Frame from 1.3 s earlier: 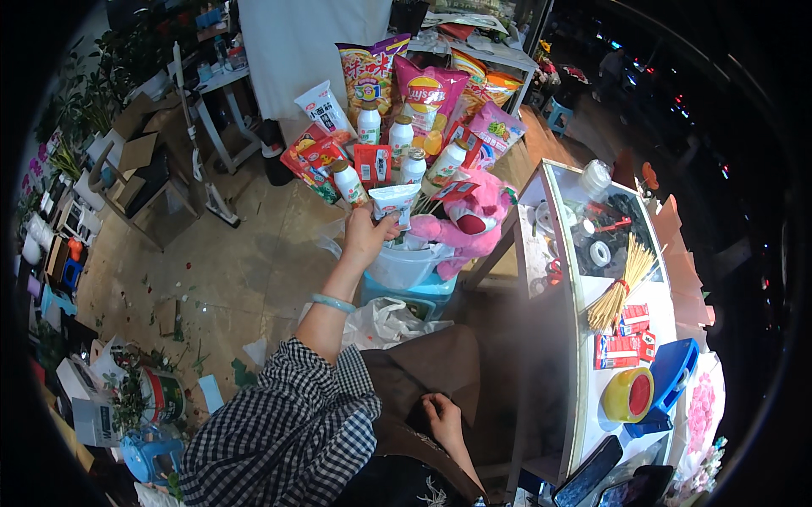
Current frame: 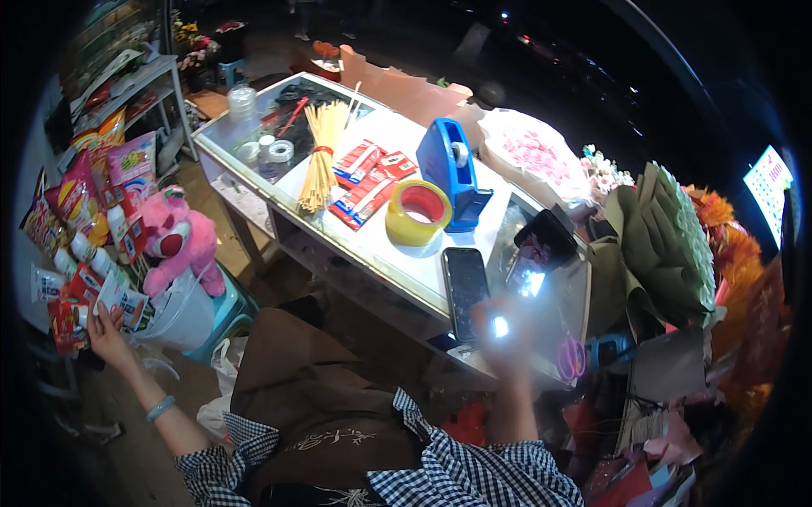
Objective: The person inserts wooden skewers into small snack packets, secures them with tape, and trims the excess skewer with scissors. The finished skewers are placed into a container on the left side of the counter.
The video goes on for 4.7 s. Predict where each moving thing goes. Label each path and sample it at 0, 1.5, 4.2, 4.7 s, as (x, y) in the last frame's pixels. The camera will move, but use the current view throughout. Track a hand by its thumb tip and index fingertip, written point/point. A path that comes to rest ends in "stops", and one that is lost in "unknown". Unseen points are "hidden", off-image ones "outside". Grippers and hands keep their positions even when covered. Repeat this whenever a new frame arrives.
left hand: (99, 306)/(96, 299) (139, 329)/(126, 318) unknown
right hand: (477, 317)/(478, 315) (548, 275)/(543, 259) (557, 282)/(554, 260) (541, 295)/(538, 279)

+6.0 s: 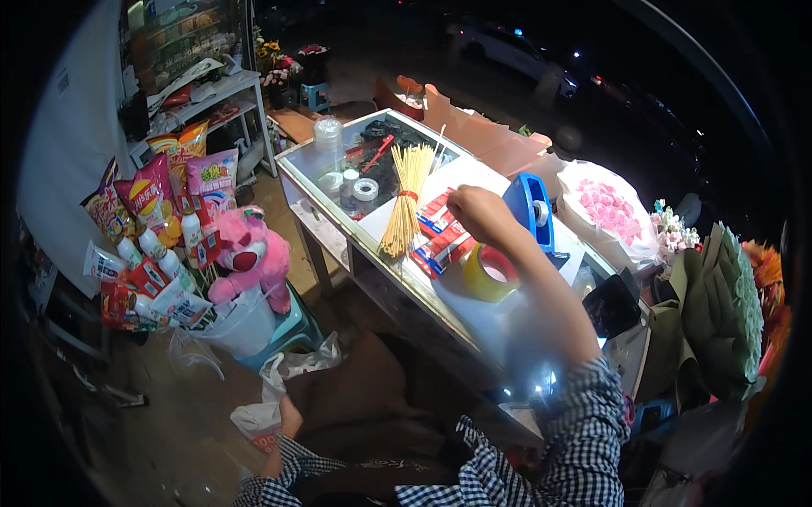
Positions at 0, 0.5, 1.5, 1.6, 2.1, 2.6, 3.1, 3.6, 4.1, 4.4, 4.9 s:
red snack packet with blue end: (440, 250) (440, 250) (440, 250) (440, 250) (440, 250) (438, 263) (442, 276) (445, 304) (400, 305) (441, 252) (450, 283)
wooden skewer: hidden hidden (396, 303) (385, 323) (326, 417) (323, 413) (329, 403) (359, 389) (313, 357) (285, 334) (328, 315)
left hand: (306, 389)/(309, 388) (380, 309)/(380, 300) (433, 357)/(459, 347) (427, 360)/(451, 349) (423, 384)/(428, 365) (399, 374)/(403, 360) (402, 364)/(405, 358) (410, 359)/(416, 340) (409, 339)/(411, 334) (394, 281)/(399, 261) (426, 297)/(433, 282)
right hand: (454, 209)/(457, 212) (418, 225)/(428, 237) (455, 378)/(459, 379) (458, 364)/(457, 369) (428, 273)/(436, 243) (432, 290)/(439, 274) (457, 310)/(461, 298) (471, 334)/(478, 333) (431, 353)/(431, 346) (552, 262)/(557, 256) (540, 225)/(550, 219)

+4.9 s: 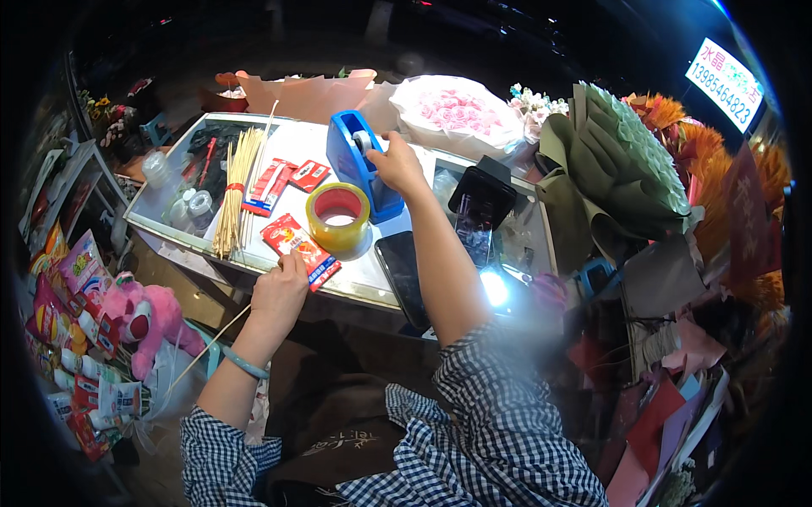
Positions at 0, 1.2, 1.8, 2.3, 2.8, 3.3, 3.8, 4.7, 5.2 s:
red snack packet with blue end: (301, 251) (288, 257) (316, 269) (281, 266) (310, 256) (321, 258) stops
wooden skewer: (218, 336) (223, 281) hidden hidden hidden hidden hidden (245, 385) (259, 371)
yellow packing tape roll: (337, 215) (337, 215) (337, 215) (334, 206) (322, 194) stops
left hand: (291, 274)/(290, 257) (298, 286)/(302, 263) (282, 272)/(282, 265) (255, 282)/(238, 264) (286, 266)/(268, 257) (266, 292)/(277, 284) (314, 326)/(320, 294) (309, 327)/(317, 301) (309, 325)/(312, 313)
right hand: (371, 154)/(382, 144) (412, 186)/(413, 190) (358, 318)/(359, 312) (331, 235)/(330, 230) (309, 257)/(312, 256) (320, 309)/(319, 300) (322, 315)/(325, 307) stops

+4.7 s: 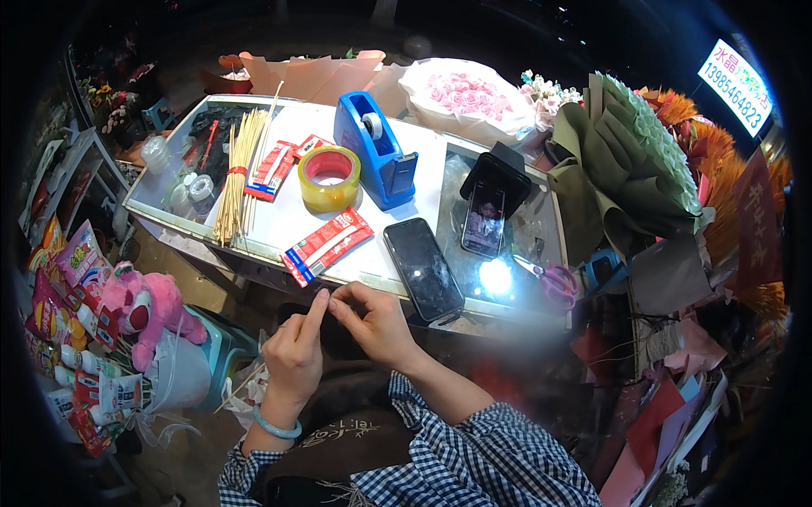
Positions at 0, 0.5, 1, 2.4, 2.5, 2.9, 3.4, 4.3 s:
wooden skewer: (247, 380) (262, 366) (274, 360) (273, 377) (273, 372) (272, 354) (253, 336) (227, 307)
left hand: (314, 318)/(323, 292) (314, 317)/(317, 304) (309, 318)/(316, 318) (314, 339)/(319, 340) (314, 339)/(322, 345) (313, 322)/(312, 319) (292, 259)/(301, 274) (302, 249)/(294, 256)
right hand: (330, 304)/(334, 300) (331, 311)/(330, 296) (333, 316)/(323, 312) (326, 338)/(312, 328) (324, 337)/(315, 330) (329, 309)/(324, 304) (307, 251)/(304, 253) (318, 243)/(326, 237)

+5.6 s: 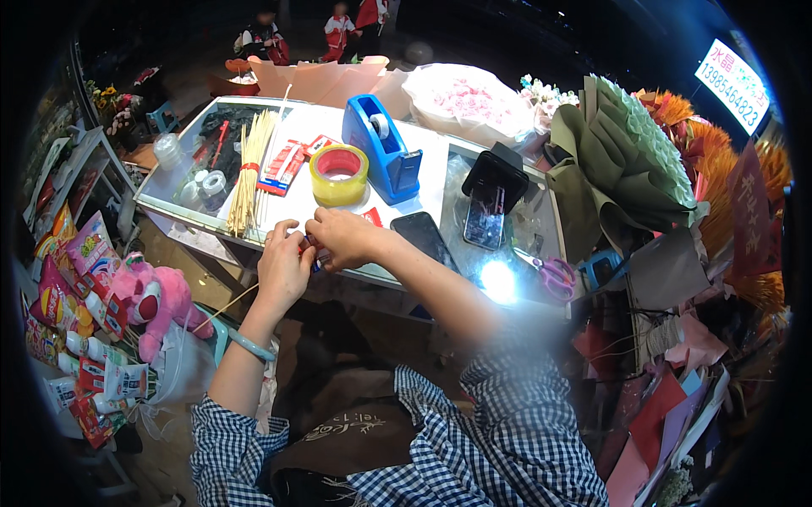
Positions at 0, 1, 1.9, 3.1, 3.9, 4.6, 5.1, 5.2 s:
red snack packet with blue end: (348, 234) (334, 272) (323, 261) (331, 250) (332, 252) (342, 250) stops
wooden skewer: (241, 297) (277, 369) (289, 357) (304, 356) (307, 351) (302, 362) (304, 356) (305, 355)
left hand: (309, 250)/(300, 249) (312, 293)/(319, 276) (306, 274)/(314, 276) (316, 270)/(326, 272) (316, 270)/(326, 270) (322, 278)/(331, 266) (320, 284)/(307, 264) (327, 283)/(320, 266)
right hand: (328, 268)/(316, 237) (320, 305)/(301, 288) (399, 136)/(395, 145) (305, 261)/(305, 255) (326, 274)/(329, 258) (343, 275)/(343, 263) (338, 278)/(337, 267) (335, 285)/(331, 271)

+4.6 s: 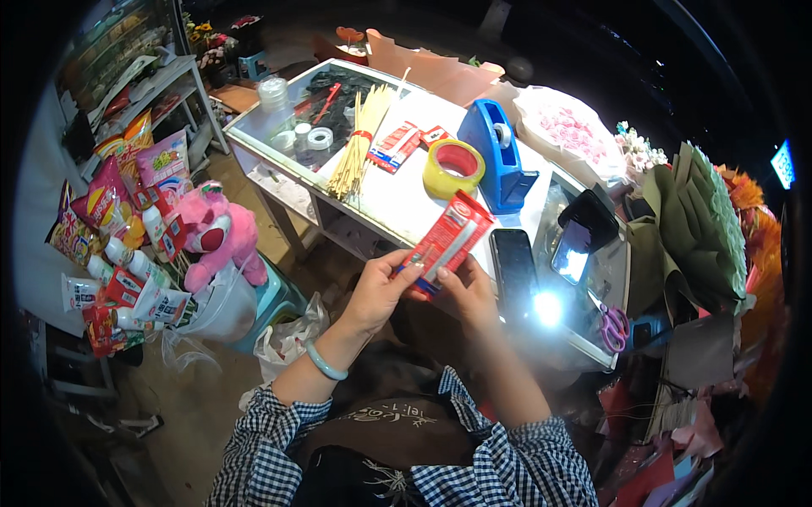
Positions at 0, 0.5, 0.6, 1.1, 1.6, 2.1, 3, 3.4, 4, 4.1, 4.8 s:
red snack packet with blue end: (445, 243) (448, 249) (450, 249) (395, 229) (350, 234) (352, 240) (376, 248) (378, 249) stops
wooden skewer: (369, 340) (379, 335) (381, 334) (394, 328) (407, 343) (412, 335) (398, 289) hidden hidden hidden (439, 335)
left hand: (419, 264)/(428, 255) (421, 270)/(414, 248) (428, 271)/(423, 253) (391, 263)/(391, 242) (354, 241)/(358, 221) (361, 247)/(366, 226) (376, 247)/(390, 237) (385, 259)/(406, 258) (380, 264)/(393, 257) (381, 264)/(396, 258) (377, 260)/(388, 246)
right hand: (441, 267)/(440, 256) (438, 270)/(437, 258) (434, 275)/(432, 260) (412, 269)/(410, 249) (524, 165)/(535, 169) (520, 154)/(513, 154) (417, 314)/(421, 306) (392, 288)/(405, 285) (392, 284)/(410, 272) (396, 280)/(419, 264) (402, 273)/(398, 261)

